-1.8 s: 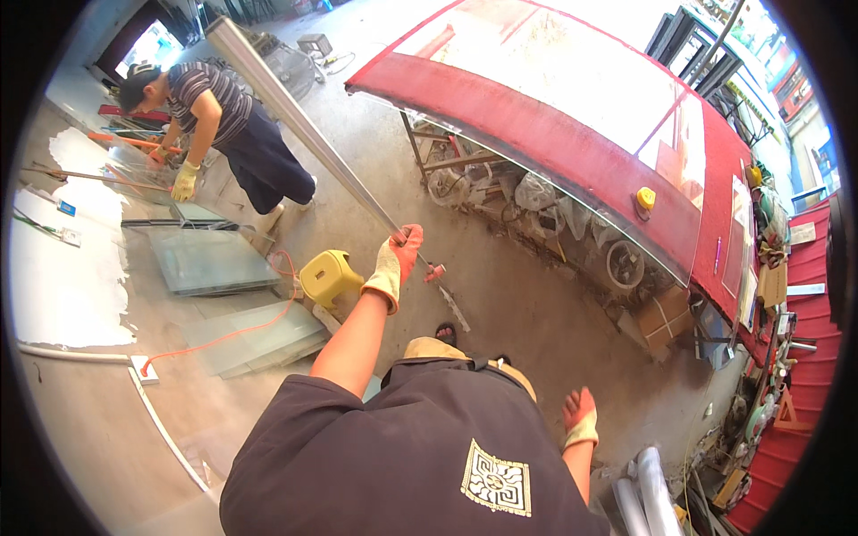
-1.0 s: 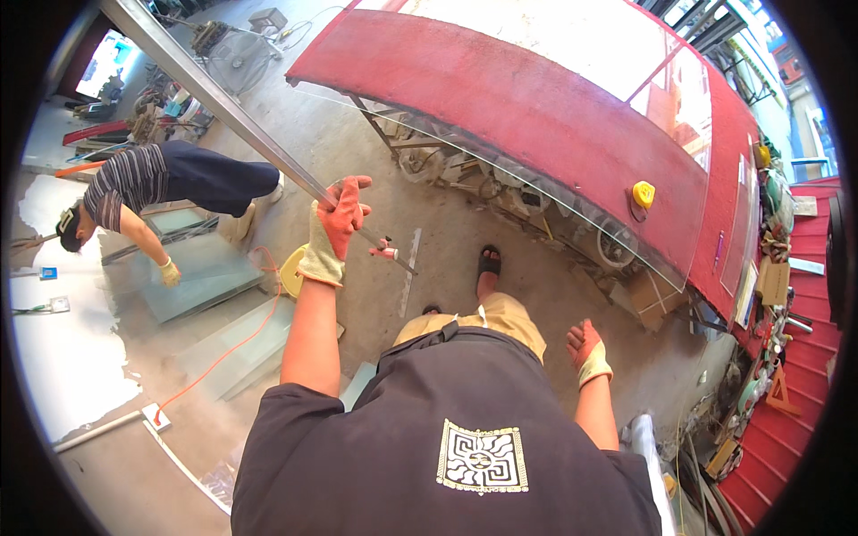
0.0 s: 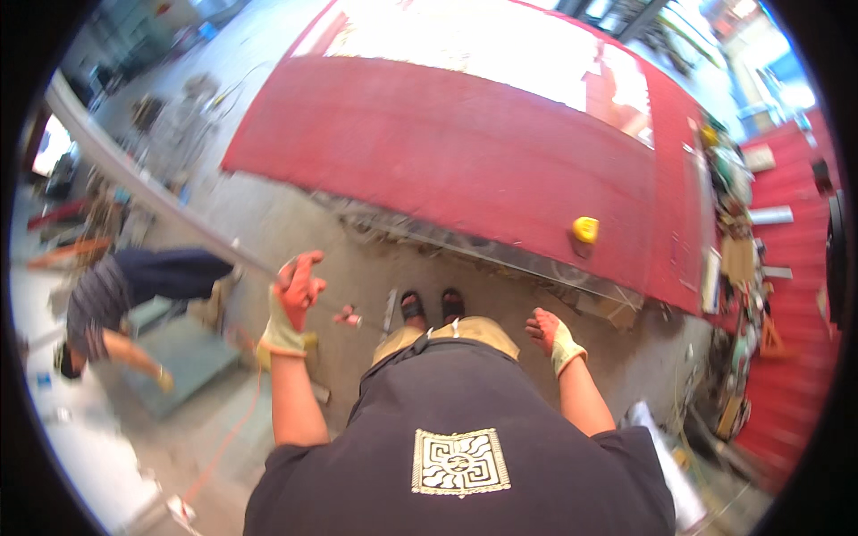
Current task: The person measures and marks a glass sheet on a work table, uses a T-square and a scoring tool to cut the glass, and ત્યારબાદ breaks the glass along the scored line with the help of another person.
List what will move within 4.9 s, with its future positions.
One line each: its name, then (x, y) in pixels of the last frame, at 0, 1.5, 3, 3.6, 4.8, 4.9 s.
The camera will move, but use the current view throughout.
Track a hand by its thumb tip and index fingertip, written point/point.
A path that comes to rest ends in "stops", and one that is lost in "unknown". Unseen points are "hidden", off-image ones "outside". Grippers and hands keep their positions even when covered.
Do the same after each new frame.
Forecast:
long aluminium T-square glass cutter: (284, 281) (286, 450) (283, 503) (292, 488) (292, 476) (292, 476)
left hand: (298, 269)/(310, 263) (268, 431)/(272, 419) (287, 475)/(285, 471) (293, 482)/(298, 486) (334, 347)/(343, 350) (333, 340)/(343, 344)
right hand: (529, 309)/(530, 315) (495, 252)/(498, 258) (474, 267)/(465, 270) (477, 283)/(473, 276) (643, 271)/(643, 290) (644, 270)/(646, 289)

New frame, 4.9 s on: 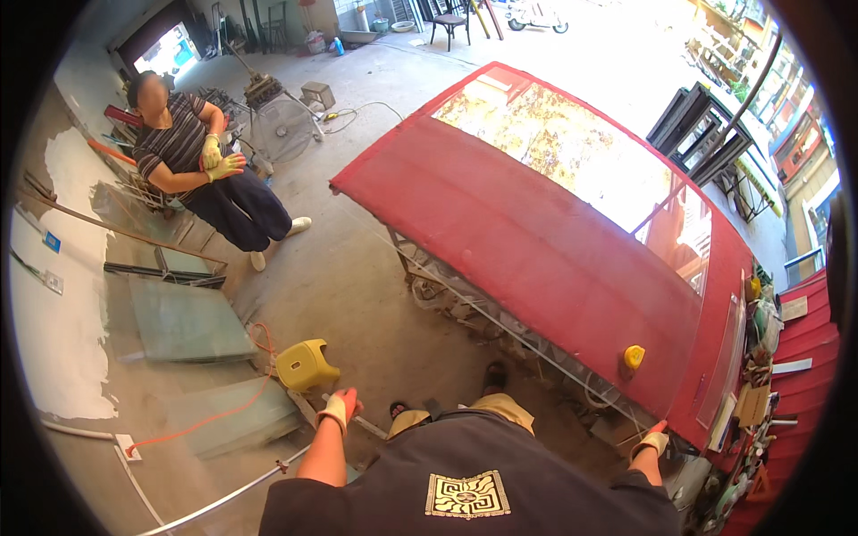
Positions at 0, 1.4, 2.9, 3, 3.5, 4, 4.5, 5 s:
large clear glass sheet: (547, 228) (550, 193) (532, 191) (531, 192) (531, 190) (541, 189) (541, 193) (520, 194)
left hand: (355, 385)/(362, 392) (412, 262)/(417, 276) (408, 245)/(406, 262) (411, 241)/(409, 259) (408, 241)/(413, 254) (406, 246)/(412, 260) (419, 263)/(421, 275) (404, 432)/(409, 443)
right hand: (667, 419)/(663, 437) (650, 435)/(650, 445) (654, 401)/(660, 411) (654, 401)/(661, 410) (641, 387)/(646, 395) (629, 375)/(632, 383) (622, 358)/(623, 365) (605, 333)/(603, 339)

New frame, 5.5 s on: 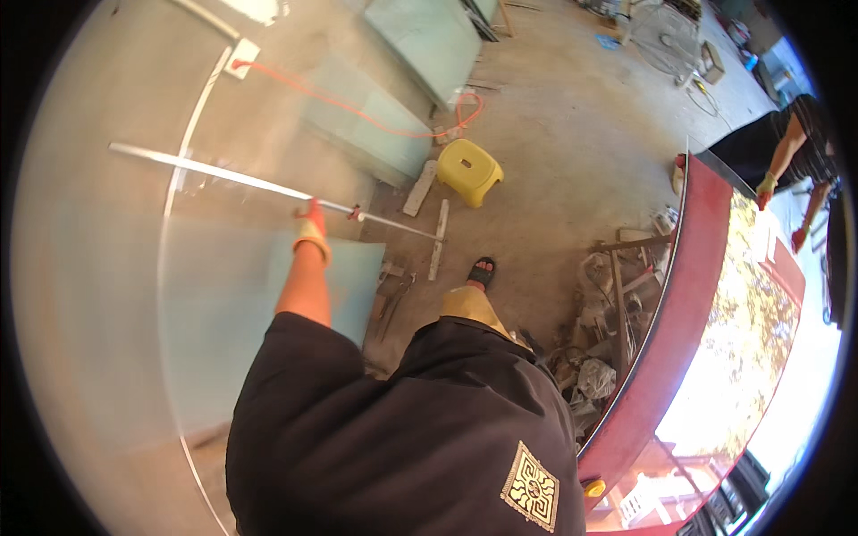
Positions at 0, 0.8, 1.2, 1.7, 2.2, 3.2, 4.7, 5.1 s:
long aluminium T-square glass cutter: (306, 197) (407, 82) outside hidden outside hidden hidden hidden
left hand: (312, 196)/(299, 207) (354, 129)/(366, 139) (439, 3)/(453, 19) outside outside unknown
right hand: (569, 426)/(558, 429) (571, 323)/(572, 333) (603, 255)/(606, 268) (669, 154)/(679, 160) (680, 171)/(691, 188) (734, 33)/(734, 31) (760, 207)/(753, 201) (748, 206)/(734, 206)

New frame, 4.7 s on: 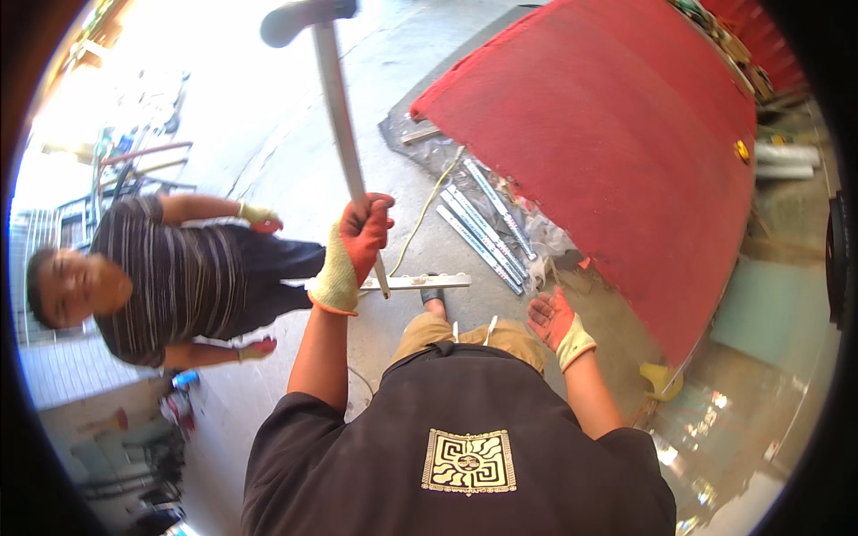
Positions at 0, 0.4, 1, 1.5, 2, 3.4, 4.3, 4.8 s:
long aluminium T-square glass cutter: (354, 181) (306, 133) (417, 19) (694, 182) (689, 345) (732, 237) (736, 230) (738, 206)
left hand: (381, 204)/(388, 203) (338, 164)/(352, 165) (443, 87)/(468, 94) (682, 295)/(679, 303) (680, 382)/(673, 387) (728, 224)/(725, 231) (730, 237)/(723, 244) (740, 230)/(733, 235)
right hand: (559, 286)/(538, 294) (576, 294)/(555, 295) (542, 303)/(517, 296) (550, 429)/(554, 409) (520, 529)/(525, 517) (676, 414)/(664, 411) (685, 405)/(673, 402) (704, 384)/(691, 380)

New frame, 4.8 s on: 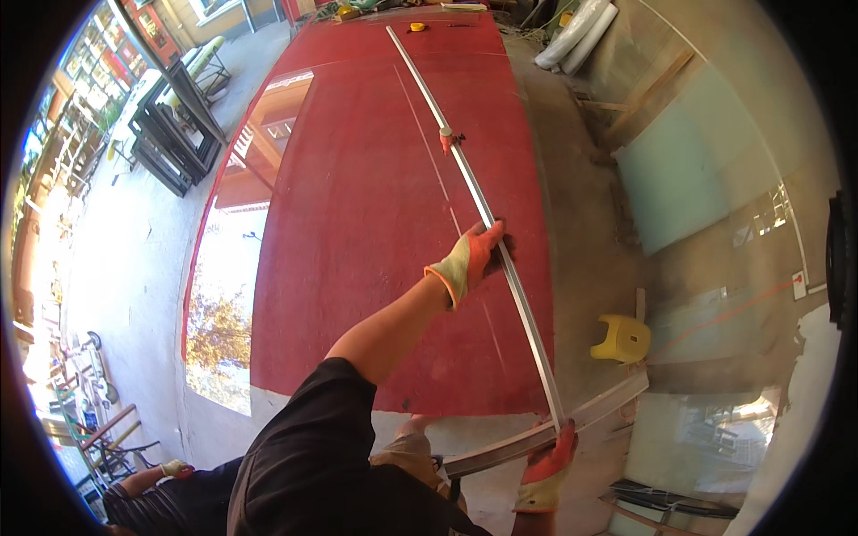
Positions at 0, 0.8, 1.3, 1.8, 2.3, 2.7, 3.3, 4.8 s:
long aluminium T-square glass cutter: (476, 198) (298, 302) (196, 369) (174, 396) (149, 341) (137, 347) (154, 296) (233, 333)
left hand: (502, 222)/(506, 229) (357, 407)/(365, 348) (257, 475)/(254, 426) (175, 467)/(176, 433) (150, 424)/(151, 393) (133, 398)/(137, 374) (150, 352)/(167, 327) (212, 365)/(233, 344)
right hand: (575, 426)/(568, 419) (532, 495)/(542, 463) (436, 510)/(428, 491) (322, 513)/(331, 513) (297, 478)/(301, 483) (284, 454)/(281, 452) (244, 467)/(258, 460) (286, 465)/(284, 460)

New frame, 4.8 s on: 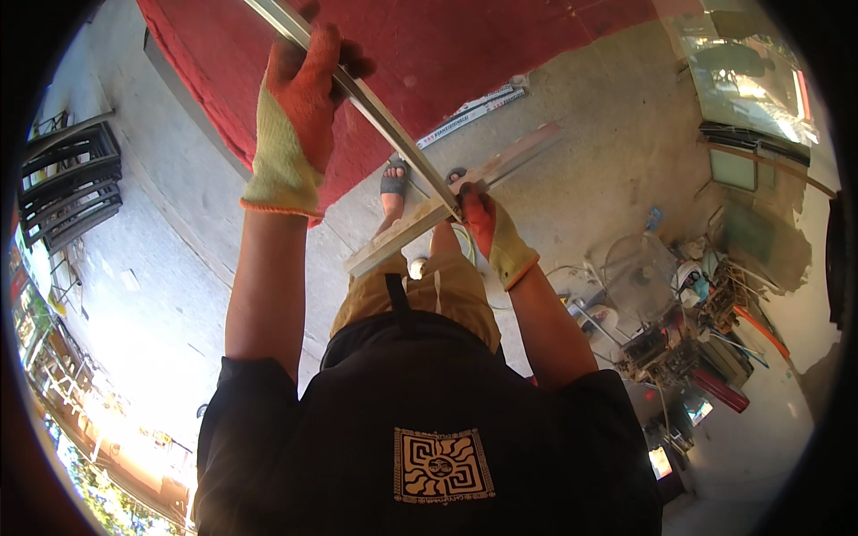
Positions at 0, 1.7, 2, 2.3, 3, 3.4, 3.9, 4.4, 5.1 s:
long aluminium T-square glass cutter: (302, 33) (307, 22) (275, 53) (276, 51) (279, 51) (267, 54) (254, 61) stops
left hand: (332, 27)/(326, 17) (342, 45)/(355, 54) (308, 80)/(323, 83) (307, 83)/(323, 85) (293, 84)/(310, 80) (285, 82)/(305, 81) (265, 90)/(291, 89) (268, 89)/(293, 89) (269, 77)/(285, 81)
right hand: (467, 187)/(449, 197) (468, 181)/(453, 204) (437, 197)/(424, 221) (433, 197)/(422, 223) (435, 209)/(425, 219) (427, 205)/(416, 228) (420, 211)/(410, 234) (414, 212)/(407, 238) (415, 223)/(404, 236)

